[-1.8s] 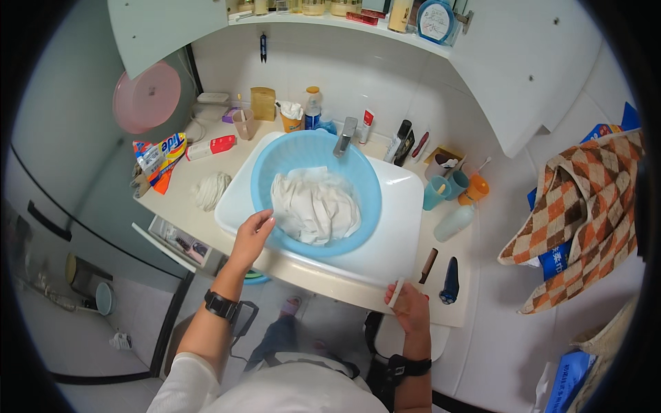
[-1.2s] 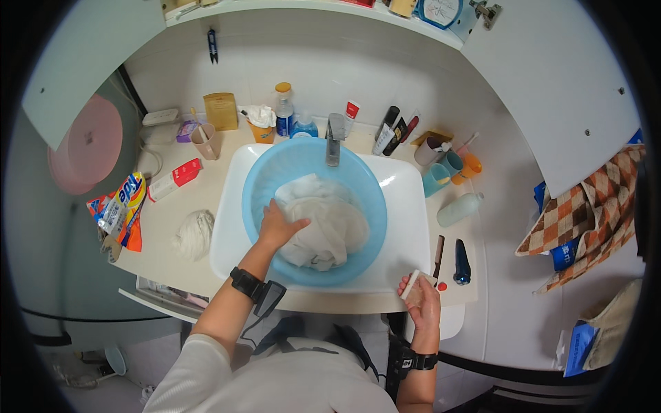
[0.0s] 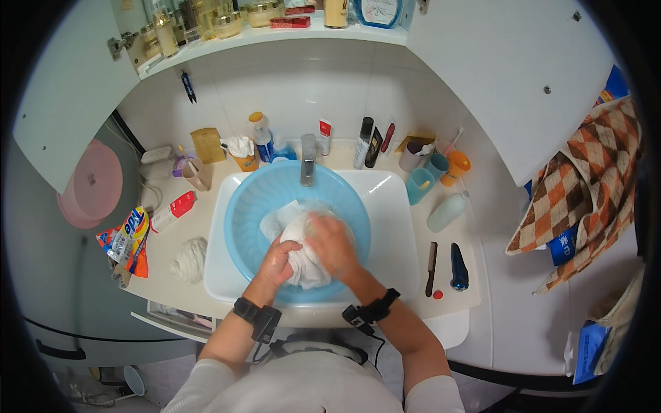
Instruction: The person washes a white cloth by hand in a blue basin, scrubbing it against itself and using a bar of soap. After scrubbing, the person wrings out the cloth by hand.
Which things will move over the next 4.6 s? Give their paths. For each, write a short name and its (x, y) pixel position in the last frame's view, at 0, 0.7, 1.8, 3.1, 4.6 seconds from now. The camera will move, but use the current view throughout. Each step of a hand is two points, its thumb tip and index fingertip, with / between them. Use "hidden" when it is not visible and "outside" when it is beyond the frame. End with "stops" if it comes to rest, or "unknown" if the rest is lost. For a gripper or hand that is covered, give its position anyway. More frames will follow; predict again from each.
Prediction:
pale yellow bar of soap: (313, 227) (343, 225) (340, 234) (340, 239) (430, 232)
left hand: (300, 247)/(305, 226) (291, 255)/(298, 233) (298, 261)/(301, 242) (308, 261)/(310, 249) (303, 260)/(305, 249)
right hand: (311, 237)/(313, 215) (352, 210)/(343, 208) (349, 220)/(338, 217) (343, 226)/(336, 226) (419, 228)/(424, 221)

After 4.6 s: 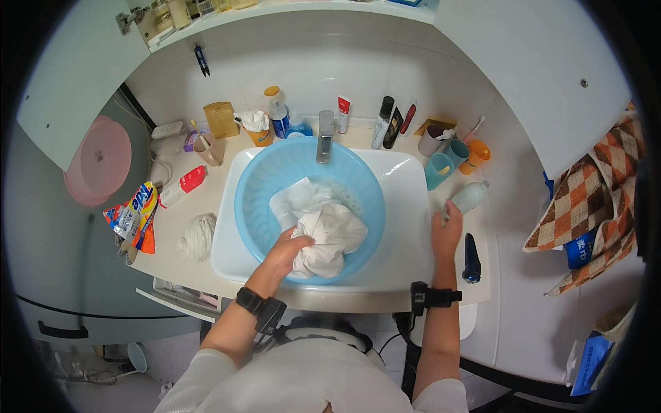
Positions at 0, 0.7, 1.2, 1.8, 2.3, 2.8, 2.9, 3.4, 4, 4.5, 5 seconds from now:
white cloth: (327, 237) (316, 243) (322, 239) (318, 235) (290, 226) (291, 217) (291, 217) (291, 217) (305, 225) (295, 224) (303, 227)
pale yellow bar of soap: (444, 219) (439, 234) stops
left hand: (312, 240)/(314, 229) (314, 241)/(318, 228) (315, 241)/(318, 228) (298, 233)/(303, 222) (247, 209)/(242, 200) (328, 205)/(321, 188) (350, 202)/(351, 200) (352, 206)/(358, 215) (317, 210)/(313, 197) (256, 212)/(240, 197) (278, 224)/(272, 220)
right hand: (432, 214)/(438, 207) (325, 236)/(328, 228) (349, 223)/(349, 219) (402, 218)/(395, 215) (402, 210)/(394, 208) (404, 219)/(391, 218) (401, 220)/(389, 220) (392, 223)/(382, 222) (394, 218)/(391, 219) (365, 209)/(365, 201) (327, 221)/(332, 182)

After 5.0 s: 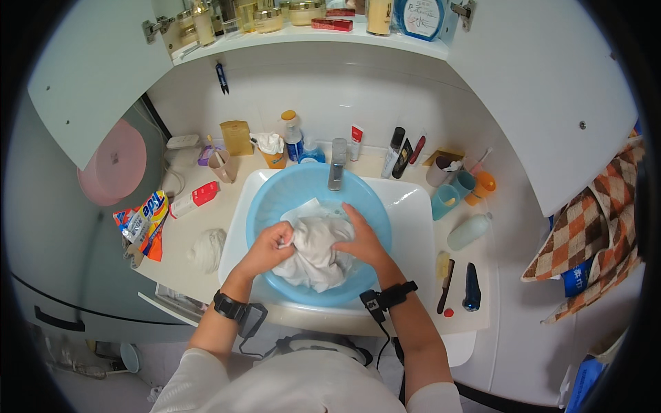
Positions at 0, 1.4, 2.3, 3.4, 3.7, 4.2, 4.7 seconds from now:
white cloth: (314, 251) (328, 247) (325, 249) (331, 265) (334, 264) (327, 248) (335, 251)
left hand: (289, 246)/(284, 241) (311, 225)/(310, 221) (308, 216)/(307, 216) (320, 217)/(330, 228) (321, 219)/(332, 229) (295, 210)/(300, 214) (278, 216)/(277, 203)
right hand: (336, 246)/(344, 208) (362, 235)/(364, 230) (343, 234)/(356, 227) (323, 237)/(329, 239) (343, 227)/(345, 232) (364, 219)/(369, 212) (354, 255)/(363, 242)

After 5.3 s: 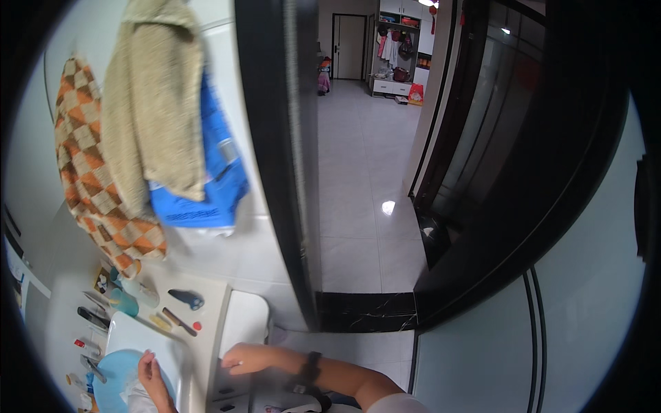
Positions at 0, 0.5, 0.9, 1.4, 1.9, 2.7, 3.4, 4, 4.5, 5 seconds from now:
left hand: (154, 364)/(152, 358) (304, 331)/(308, 327) (388, 259)/(392, 257) (367, 186)/(370, 185) (344, 157)/(346, 158) (325, 127)/(326, 129) (313, 99)/(314, 100) (308, 87)/(309, 88) (309, 79)/(310, 80) (309, 77)/(310, 77)
right hand: (235, 373)/(227, 367) (408, 334)/(408, 330) (432, 300)/(430, 298) (428, 236)/(426, 237) (439, 192)/(437, 196) (417, 141)/(417, 146) (388, 115)/(387, 117) (369, 93)/(369, 94) (369, 91)/(371, 94) (355, 80)/(355, 82)

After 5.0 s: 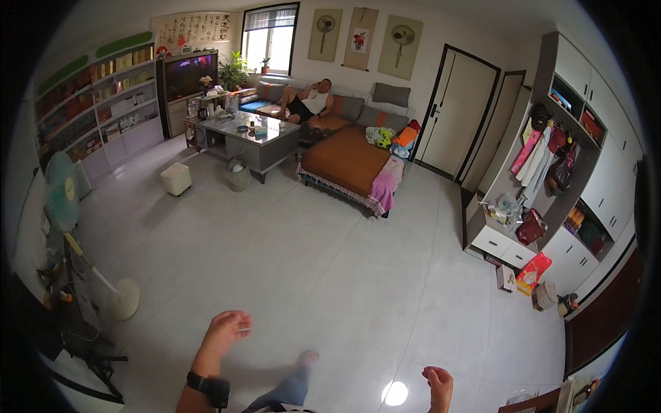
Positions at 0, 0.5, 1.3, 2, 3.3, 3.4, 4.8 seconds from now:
left hand: (236, 315)/(243, 315) (355, 239)/(363, 243) (353, 187)/(357, 192) (300, 150)/(306, 152) (271, 128)/(281, 131) (269, 129)/(279, 131) (224, 126)/(230, 130)
right hand: (431, 372)/(429, 369) (372, 283)/(370, 276) (390, 212)/(389, 208) (363, 160)/(361, 158) (282, 128)/(279, 128) (280, 128)/(277, 128) (232, 131)/(229, 136)

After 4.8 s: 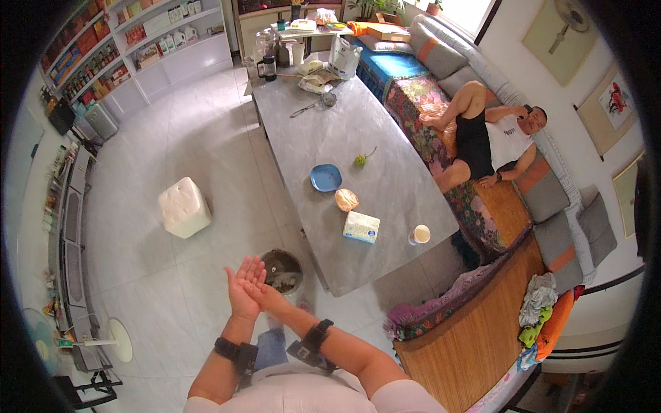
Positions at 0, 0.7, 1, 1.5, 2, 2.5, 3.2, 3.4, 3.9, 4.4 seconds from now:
left hand: (224, 266)/(250, 257) (228, 256)/(254, 252) (230, 255)/(255, 250) (230, 253)/(255, 250) (230, 254)/(254, 250) (230, 253)/(253, 251) (233, 243)/(254, 242) (234, 241)/(256, 241) (232, 243)/(252, 242) (233, 243)/(250, 242)
right hand: (246, 285)/(241, 285) (246, 279)/(240, 280) (247, 279)/(242, 281) (245, 276)/(240, 277) (243, 275)/(239, 277) (243, 273)/(239, 271) (241, 264)/(239, 273) (241, 263)/(242, 275) stops

